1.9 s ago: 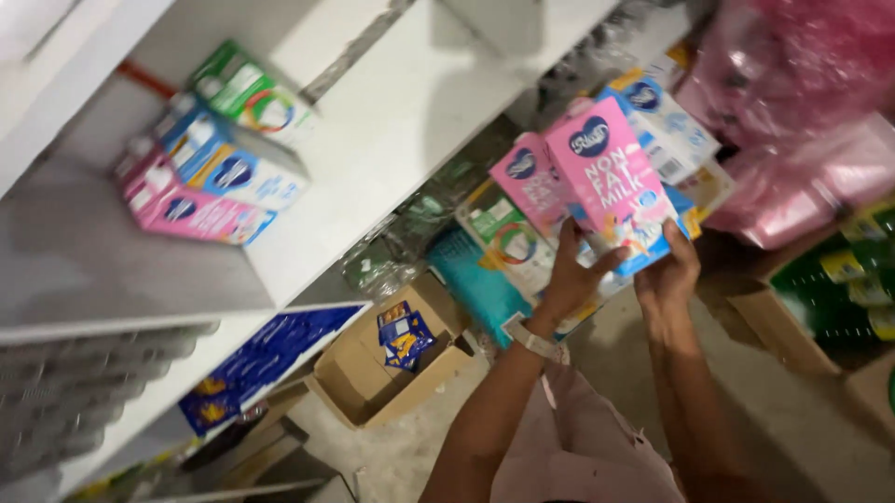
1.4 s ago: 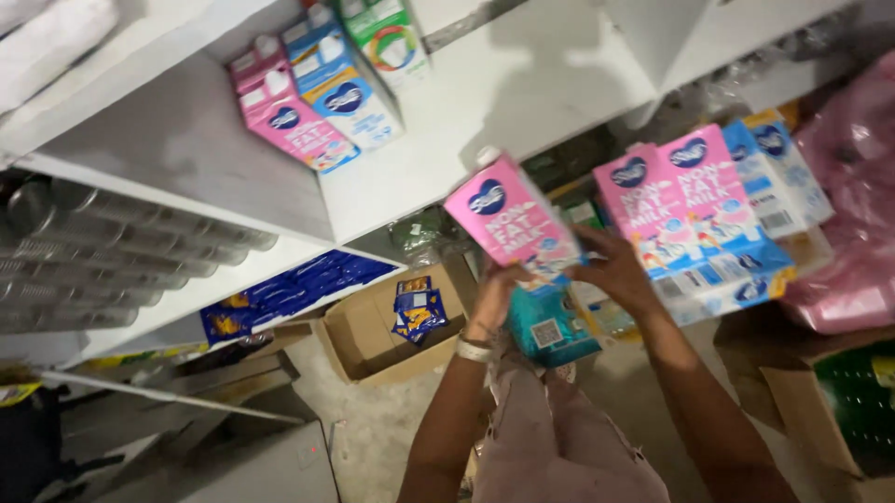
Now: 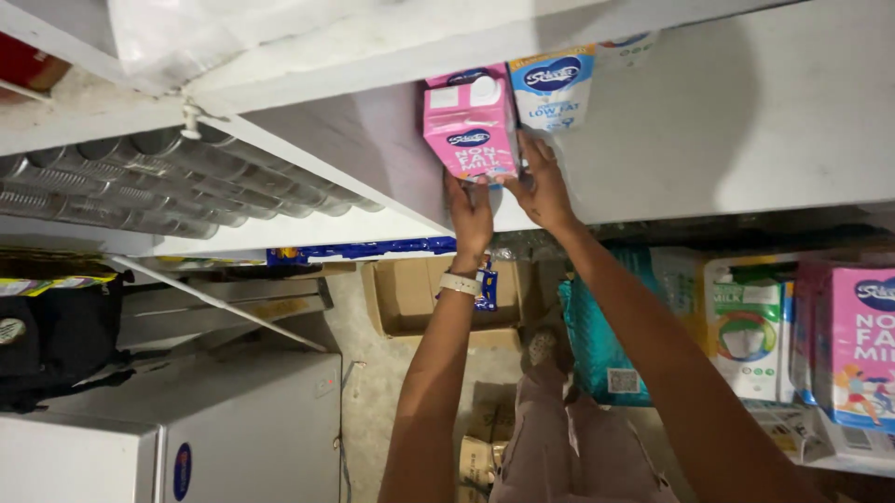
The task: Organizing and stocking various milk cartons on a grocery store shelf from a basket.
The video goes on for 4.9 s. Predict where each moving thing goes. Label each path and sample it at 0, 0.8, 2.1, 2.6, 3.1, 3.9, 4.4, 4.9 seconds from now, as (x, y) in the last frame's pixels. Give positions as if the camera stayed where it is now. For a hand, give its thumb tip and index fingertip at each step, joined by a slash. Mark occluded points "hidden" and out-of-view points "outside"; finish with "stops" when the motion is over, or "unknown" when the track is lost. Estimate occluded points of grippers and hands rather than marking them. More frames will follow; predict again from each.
pink non-fat milk carton: (470, 133) (468, 104) stops
pink non-fat milk carton: (860, 342) (860, 342) (791, 310) (714, 337) (577, 252) (485, 167) (467, 163) (461, 154)
left hand: (481, 180)/(457, 157) (521, 226)/(503, 206) (756, 317)/(739, 309) (691, 327)/(670, 346) (555, 269)/(540, 242) (492, 207)/(451, 174) (472, 208)/(446, 184) (503, 229)/(471, 205)
right hand: (498, 179)/(521, 130) (535, 211)/(556, 174) (793, 348)/(840, 326) (729, 368)/(719, 340) (582, 293)/(590, 242) (500, 204)/(516, 148) (487, 201)/(507, 149) (511, 211)/(526, 166)

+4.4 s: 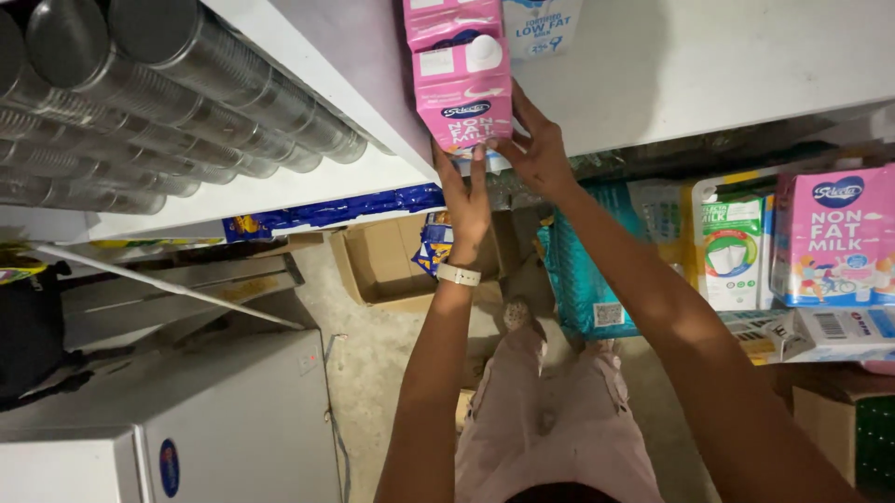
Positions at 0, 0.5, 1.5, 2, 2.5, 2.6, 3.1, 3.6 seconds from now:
pink non-fat milk carton: outside outside outside outside outside outside (848, 142) (773, 50)
left hand: (478, 149)/(443, 124) (509, 174)/(470, 150) (840, 297)/(827, 259) (862, 322)/(850, 271) (866, 306)/(839, 258) (868, 295)/(840, 250) (814, 174)/(773, 129) (722, 104)/(693, 32)
right hand: (491, 142)/(511, 77) (516, 153)/(531, 98) outside outside outside outside (749, 220)/(831, 154) (673, 110)/(764, 70)

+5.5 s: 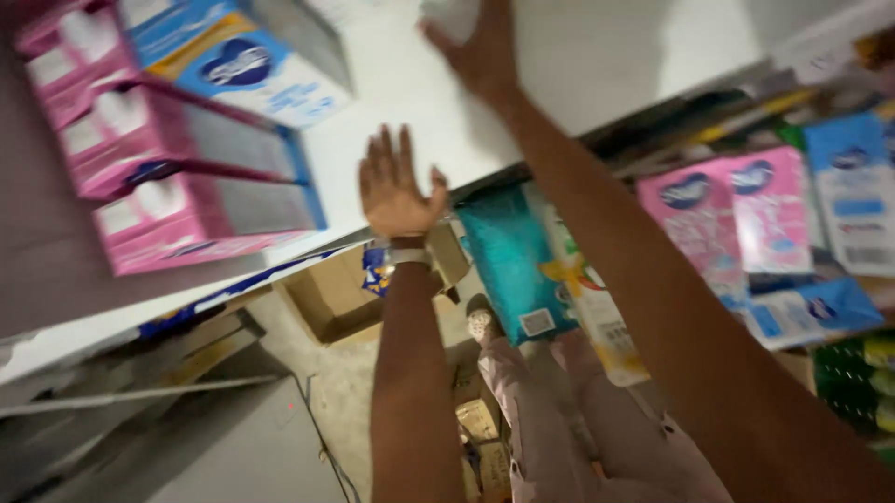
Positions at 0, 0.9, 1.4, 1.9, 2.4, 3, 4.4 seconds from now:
pink non-fat milk carton: (692, 231) (664, 240) (651, 234) (549, 179) (513, 98) (477, 47) (455, 22)
left hand: (432, 169)/(403, 126) (605, 238)/(601, 228) (645, 270)/(637, 244) (554, 205)/(505, 168) (502, 151)/(460, 91) (436, 150)/(398, 123) (444, 155)/(413, 123)

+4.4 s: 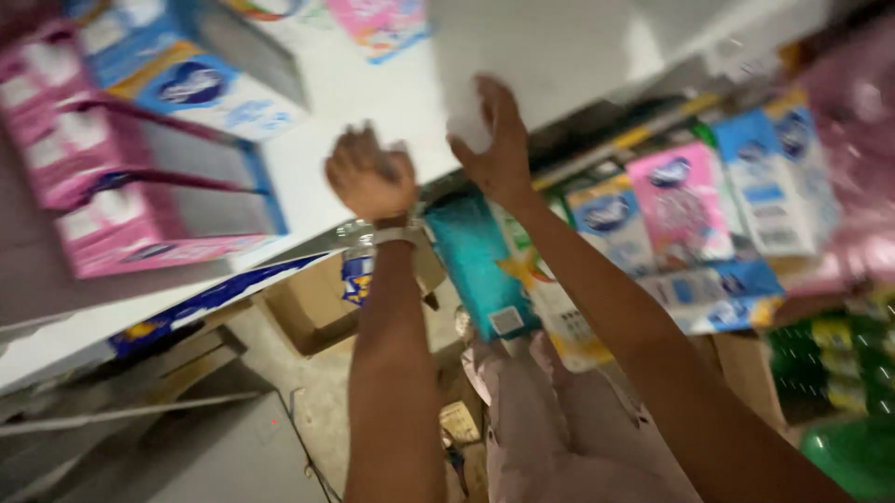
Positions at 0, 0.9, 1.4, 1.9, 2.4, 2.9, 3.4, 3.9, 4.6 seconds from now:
blue and white low-fat milk carton: (713, 296) (713, 296) (713, 296) (713, 296) (654, 306) (527, 332) (395, 238) (260, 125) (251, 124)
left hand: (396, 150)/(364, 121) (634, 279)/(620, 250) (648, 285)/(620, 241) (584, 308)/(573, 286) (626, 326)/(601, 291) (497, 296)/(500, 283) (362, 262)/(389, 230) (282, 187)/(319, 157) (284, 173)/(280, 155)
right hand: (455, 133)/(492, 73) (620, 213)/(682, 185) (614, 232)/(676, 195) (594, 289)/(635, 240) (629, 327)/(646, 277) (488, 337)/(530, 287) (436, 246)/(445, 145) (305, 145)/(260, 67) (324, 151)/(304, 77)

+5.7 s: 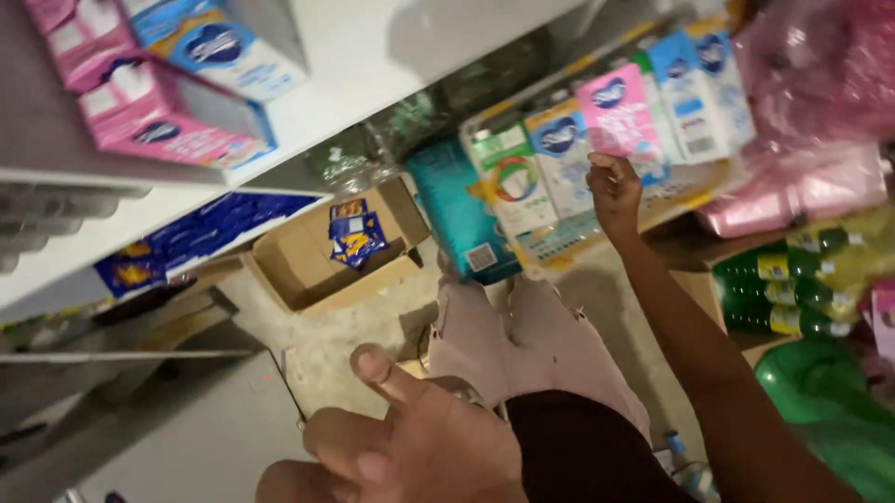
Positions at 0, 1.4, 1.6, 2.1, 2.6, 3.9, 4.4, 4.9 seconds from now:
blue and white low-fat milk carton: (562, 156) (558, 173) (561, 167) (567, 177) (361, 125) (237, 78) (262, 112) (262, 112)
left hand: (381, 493)/(398, 489) (542, 158)/(528, 154) (537, 170)/(526, 180) (544, 159)/(550, 175) (361, 137)/(339, 112) (310, 101)/(258, 61) (564, 187)/(546, 162) (547, 262)/(525, 228)
right hand: (593, 174)/(593, 159) (589, 214)/(593, 210) (587, 206)/(590, 202) (593, 232)/(596, 213) (407, 182)/(415, 127) (387, 147)/(377, 91) (634, 149)/(635, 129) (506, 161)/(504, 137)

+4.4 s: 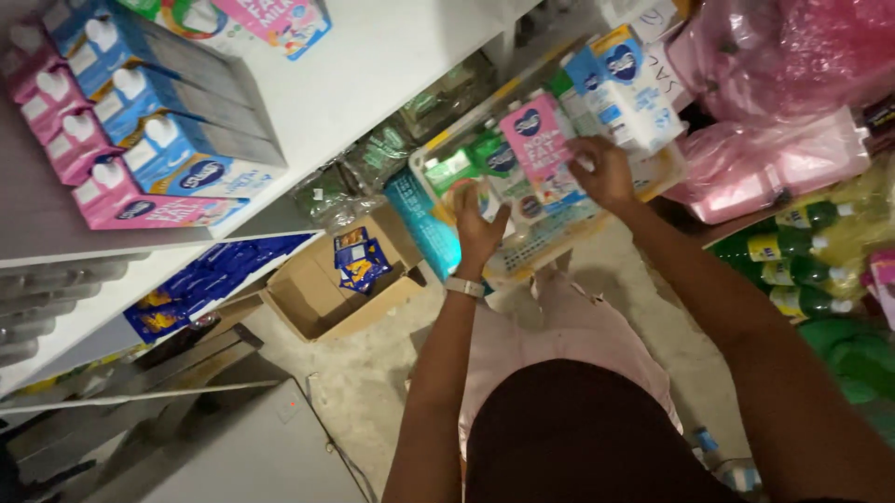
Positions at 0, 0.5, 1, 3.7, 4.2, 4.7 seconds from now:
green and white milk carton: (459, 182) (459, 182) (425, 221) hidden hidden hidden
left hand: (506, 204)/(486, 182) (507, 273)/(482, 243) (500, 302)/(493, 264) unknown
right hand: (567, 162)/(565, 144) (459, 182)/(454, 159) (428, 192)/(431, 155) unknown

